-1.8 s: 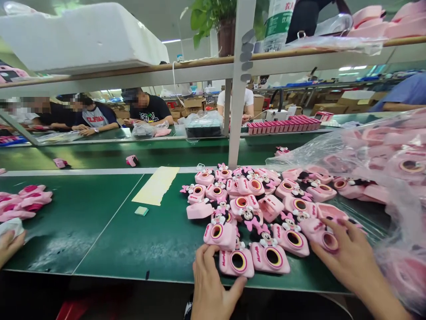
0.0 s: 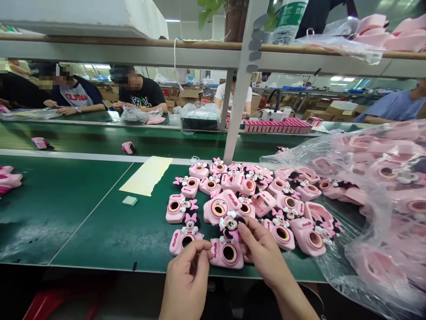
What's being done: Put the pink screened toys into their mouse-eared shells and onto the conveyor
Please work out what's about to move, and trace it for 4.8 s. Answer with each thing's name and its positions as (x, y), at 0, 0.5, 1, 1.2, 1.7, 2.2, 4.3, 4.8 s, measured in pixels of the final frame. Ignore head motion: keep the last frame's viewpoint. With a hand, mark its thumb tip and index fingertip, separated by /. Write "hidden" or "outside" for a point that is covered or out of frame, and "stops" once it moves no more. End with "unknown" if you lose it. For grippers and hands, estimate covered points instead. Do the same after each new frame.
pink mouse-eared shell: (185, 242) (187, 243) (188, 237) (191, 241) (191, 241) (193, 238) hidden hidden
pink mouse-eared shell: (226, 253) (226, 253) (224, 249) (221, 254) (196, 191) stops
pink mouse-eared shell: (259, 252) (259, 252) (259, 252) (259, 252) (259, 252) (246, 249) hidden hidden
pink mouse-eared shell: (222, 207) (227, 206) (226, 199) stops
pink toy camera with screen: hidden hidden hidden hidden hidden hidden (142, 150) (150, 144)
left hand: (207, 249)/(210, 247) (190, 250)/(179, 223) (197, 250)/(180, 226) (196, 251)/(180, 227) (191, 252)/(180, 229) (195, 246)/(182, 227) unknown
right hand: (238, 222)/(240, 235) (221, 180)/(226, 189) (232, 261)/(232, 232) (230, 262)/(224, 236) (196, 197)/(202, 185) (253, 263)/(242, 233) (145, 158)/(151, 140) (147, 150)/(152, 144)

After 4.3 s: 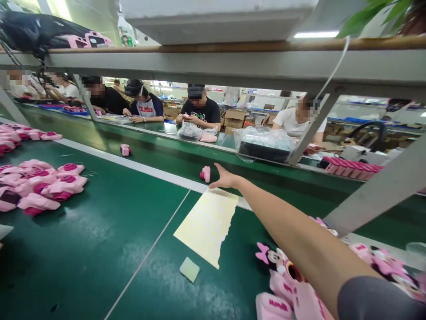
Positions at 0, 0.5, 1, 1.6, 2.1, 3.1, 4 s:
pink toy camera with screen: (206, 174) (219, 171) outside hidden hidden hidden hidden
right hand: (209, 188)/(215, 163) (216, 178)/(218, 169) unknown

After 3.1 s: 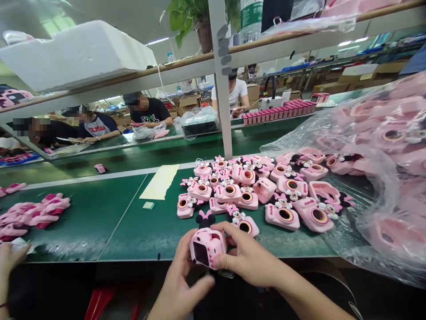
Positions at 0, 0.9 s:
pink mouse-eared shell: (210, 240) (223, 235)
pink toy camera with screen: (205, 250) (222, 241)
left hand: (208, 273)/(194, 234) (225, 254)/(215, 222)
right hand: (213, 266)/(209, 234) (233, 235)/(231, 223)

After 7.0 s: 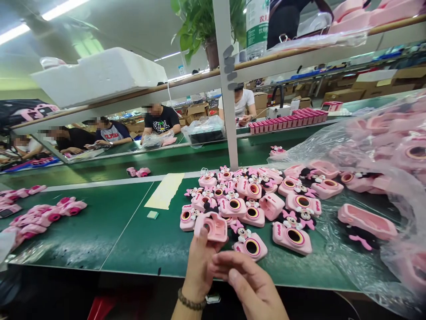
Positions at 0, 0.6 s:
pink mouse-eared shell: (211, 228) (241, 225)
left hand: (205, 225)/(212, 221) (201, 240)/(217, 223)
right hand: (234, 270)/(220, 259) (255, 229)/(246, 218)

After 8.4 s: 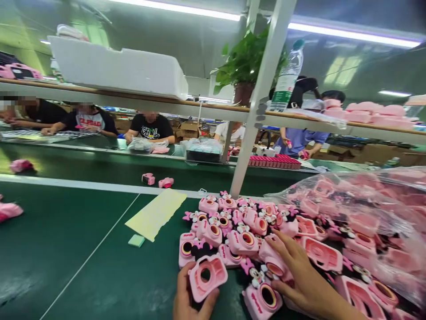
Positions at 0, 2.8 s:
pink mouse-eared shell: (207, 276) (203, 288)
left hand: (212, 287)/(194, 266) (209, 306)/(198, 274)
right hand: (273, 280)/(267, 242) (235, 317)/(225, 263)

